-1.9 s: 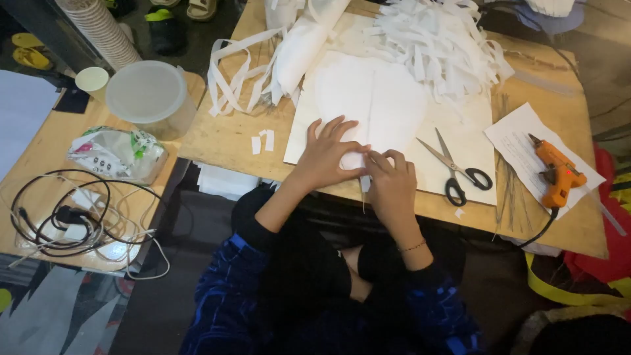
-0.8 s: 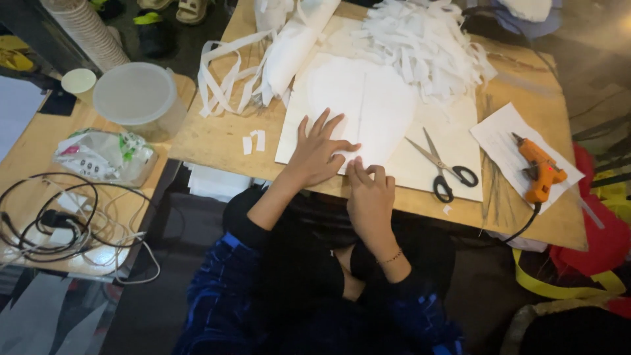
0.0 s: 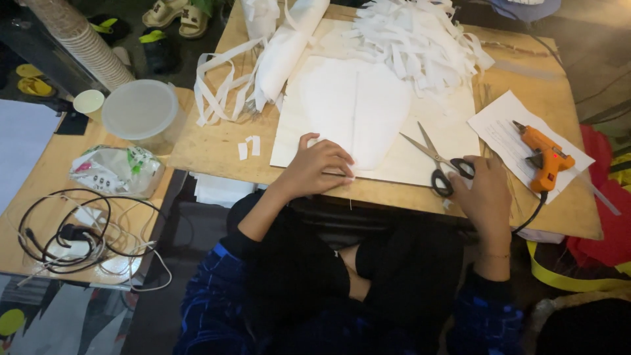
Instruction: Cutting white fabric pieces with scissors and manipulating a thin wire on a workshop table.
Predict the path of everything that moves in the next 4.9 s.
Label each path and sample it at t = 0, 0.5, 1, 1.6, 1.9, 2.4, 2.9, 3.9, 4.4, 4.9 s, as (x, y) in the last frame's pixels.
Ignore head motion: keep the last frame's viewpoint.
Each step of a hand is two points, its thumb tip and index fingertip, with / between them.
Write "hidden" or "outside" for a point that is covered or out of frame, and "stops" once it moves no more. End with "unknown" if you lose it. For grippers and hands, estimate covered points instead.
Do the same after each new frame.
black-handled scissors: (439, 160) (435, 163) (441, 165) (383, 176) (376, 174) (372, 172) (370, 174) (463, 159) (452, 151) (440, 133)
small white fabric scrap: (350, 177) (349, 160) (349, 158) (351, 158) (351, 159) (349, 156) (349, 152) (341, 176) (409, 169) hidden
left hand: (353, 181)/(348, 181) (353, 152)/(351, 156) (352, 145)/(350, 150) (352, 149)/(353, 146) (353, 151)/(352, 148) (351, 147)/(350, 145) (350, 144)/(349, 142) (344, 167)/(337, 174) (416, 169)/(415, 161) (350, 98)/(366, 90)
right hand: (454, 174)/(464, 161) (443, 184)/(453, 163) (455, 185)/(454, 163) (406, 196)/(396, 171) (400, 191)/(387, 163) (397, 188)/(382, 165) (400, 188)/(384, 169) (468, 183)/(468, 166) (451, 168)/(467, 159) (438, 160)/(441, 150)

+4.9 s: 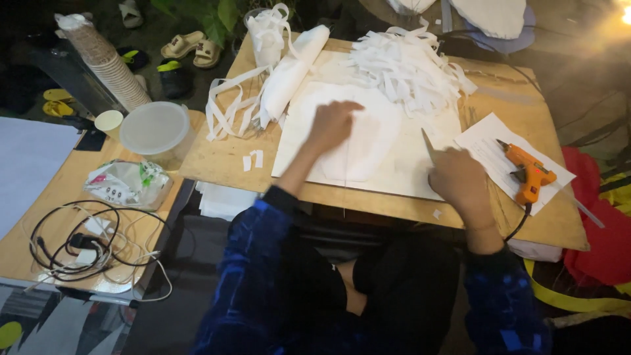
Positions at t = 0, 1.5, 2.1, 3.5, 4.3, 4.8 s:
black-handled scissors: (431, 150) (446, 164) stops
white fabric petal with wire: (355, 136) (352, 130) (353, 127) (356, 121) (358, 114) (372, 113)
left hand: (348, 118)/(363, 111) (324, 117)/(316, 106) (324, 114)/(317, 103) (315, 100)/(316, 97) (330, 69)/(357, 92) (327, 64)/(359, 77)
right hand: (429, 173)/(432, 165) (396, 135)/(405, 126) (389, 122)/(396, 112) (385, 102)/(401, 99) (360, 113)/(374, 107) (381, 110)/(380, 121)

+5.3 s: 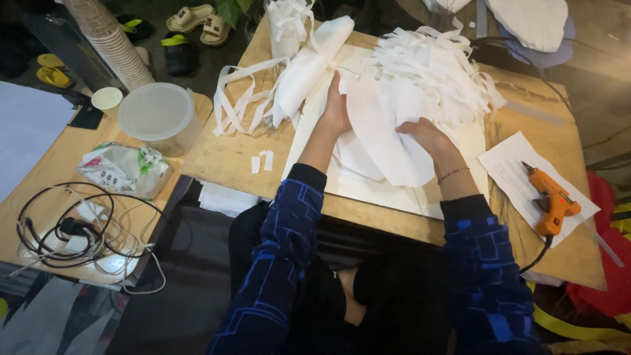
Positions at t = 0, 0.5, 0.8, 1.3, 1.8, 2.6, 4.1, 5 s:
white fabric petal with wire: (387, 131) (431, 91) (447, 64) (451, 46) (448, 52) (426, 120) (423, 161) (530, 155)
stack of white fabric petals: (355, 158) (355, 158) (355, 158) (357, 105) (355, 105) (351, 105) (356, 85) (356, 85)
left hand: (336, 69)/(370, 84) (361, 81)/(377, 93) (383, 99)/(386, 90) (385, 119)/(388, 90) (390, 120)/(386, 92) (387, 120)/(395, 84) (417, 103)/(419, 97) (450, 90)/(453, 100)
right hand: (395, 130)/(411, 126) (444, 99)/(425, 95) (478, 60)/(438, 68) (465, 47)/(441, 48) (461, 53)/(438, 53) (421, 117)/(412, 108) (434, 108)/(424, 110) (494, 119)/(501, 123)

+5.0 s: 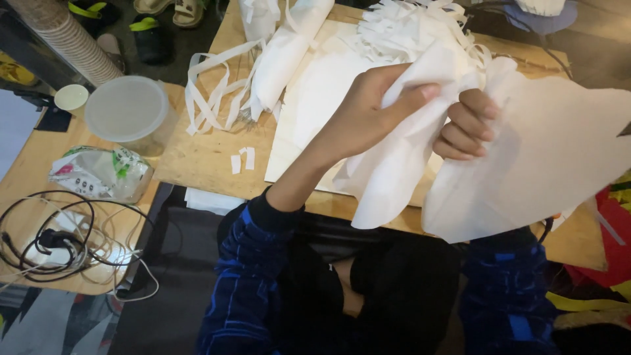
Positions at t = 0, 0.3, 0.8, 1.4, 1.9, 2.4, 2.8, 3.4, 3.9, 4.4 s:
white fabric petal with wire: (527, 153) (528, 157) (570, 164) (568, 132) (526, 43) (512, 52) (524, 62) (516, 71) (499, 64) (443, 60)
stack of white fabric petals: (327, 87) (327, 87) (339, 115) (348, 103) (338, 105) (353, 104) (356, 109) (324, 105) (244, 107) (231, 120)
left hand: (434, 88)/(439, 96) (400, 63)/(380, 49) (335, 91)/(321, 62) (370, 146)/(361, 109) (295, 114)/(273, 104) (325, 104)/(297, 90) (327, 101)/(307, 81) (315, 78)/(292, 52) (210, 94)/(194, 86) (325, 94)/(297, 47)
right hand: (487, 111)/(496, 117) (503, 109)/(499, 110) (619, 69)/(572, 99) (600, 116)/(581, 112) (587, 5)/(574, 7) (545, 5)/(531, 20) (554, 21)/(544, 21) (541, 16)/(535, 11) outside outside

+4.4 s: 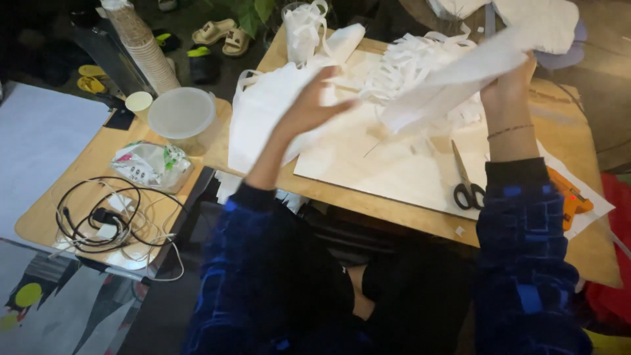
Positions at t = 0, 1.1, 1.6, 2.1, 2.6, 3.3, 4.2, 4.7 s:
white fabric petal with wire: (458, 81) (196, 70) (143, 187) (147, 194) (132, 197) (138, 199) (142, 205) (151, 202)
narrow white fabric strip: hidden hidden hidden hidden (373, 50) (323, 70) (299, 74) (343, 11)
left hand: (354, 104)/(332, 66) (214, 97)/(191, 92) (173, 225)/(160, 210) (173, 229)/(162, 212) (165, 231)/(148, 212) (167, 233)/(151, 216) (165, 239)/(154, 222) (173, 235)/(159, 217)
right hand: (491, 22)/(502, 11) (412, 188)/(414, 178) (351, 107)/(358, 94) (313, 116)/(306, 95) (384, 48)/(381, 49) (324, 67)/(330, 71) (298, 73)/(310, 73) (343, 30)/(343, 26)

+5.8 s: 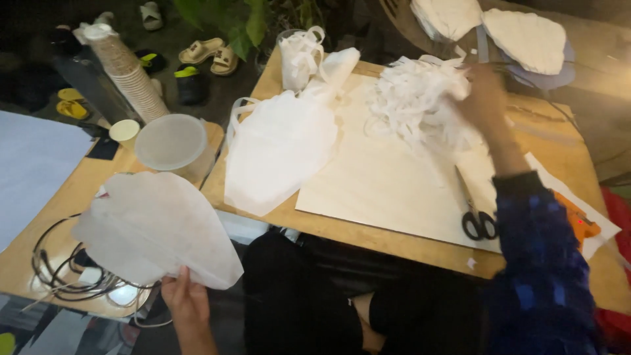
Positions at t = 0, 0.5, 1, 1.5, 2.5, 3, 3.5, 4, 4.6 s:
white fabric petal with wire: (158, 229) (163, 225) (166, 224) (165, 232) (168, 233) (166, 231) (184, 227) (197, 221) (227, 221)
left hand: (186, 266)/(174, 247) (190, 267)/(177, 246) (191, 263)/(176, 242) (190, 272)/(175, 253) (196, 271)/(179, 249) (196, 272)/(180, 250) (213, 271)/(197, 247) (227, 269)/(209, 244) (246, 266)/(233, 242)
right hand: (448, 95)/(465, 76) (436, 127)/(420, 124) (448, 112)/(430, 115) (396, 119)/(379, 114) (446, 128)/(427, 131) (466, 134)/(450, 130) (493, 157)/(478, 160) (468, 188)/(469, 184) (459, 207)/(462, 200)

